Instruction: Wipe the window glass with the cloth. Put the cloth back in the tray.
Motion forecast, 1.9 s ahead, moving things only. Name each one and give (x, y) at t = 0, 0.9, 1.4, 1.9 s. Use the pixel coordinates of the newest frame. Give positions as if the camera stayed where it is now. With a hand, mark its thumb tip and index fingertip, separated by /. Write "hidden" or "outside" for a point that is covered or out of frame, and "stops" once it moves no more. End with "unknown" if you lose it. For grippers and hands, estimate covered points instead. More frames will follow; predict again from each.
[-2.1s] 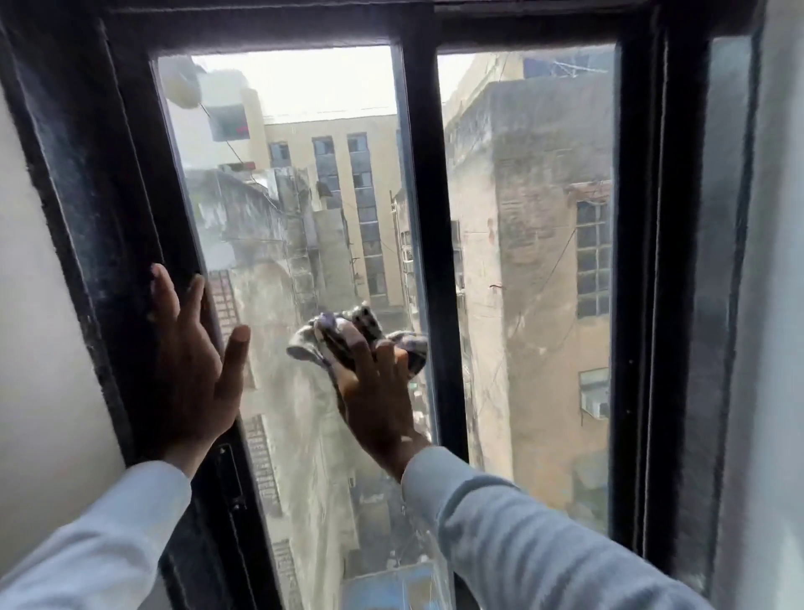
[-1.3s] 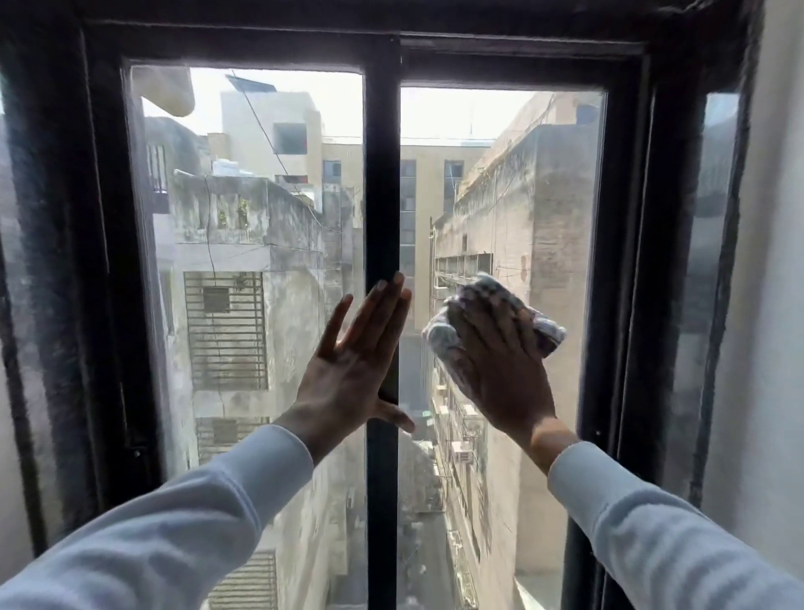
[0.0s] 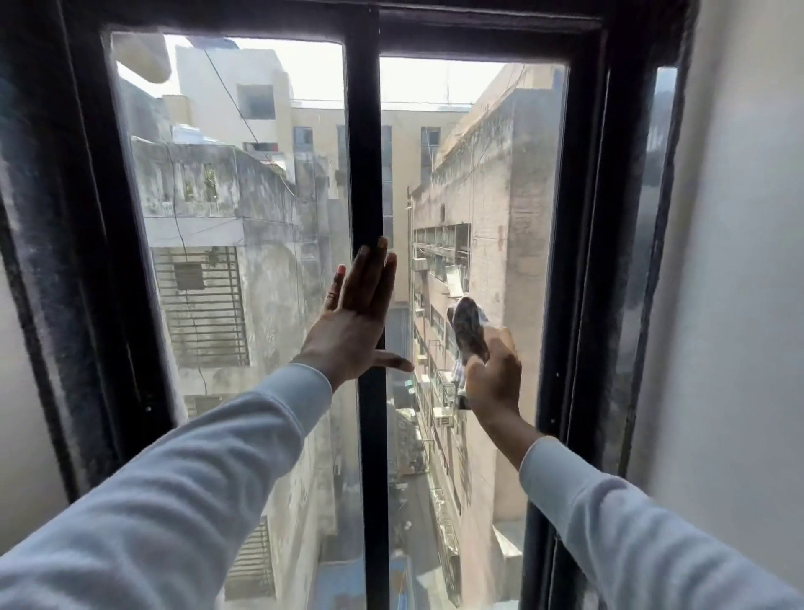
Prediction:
blue and white checkered cloth: (470, 340) (446, 574) outside outside
left hand: (418, 366)/(384, 251) (341, 469)/(372, 469) outside outside
right hand: (474, 354)/(469, 330) (529, 533)/(503, 535) outside outside

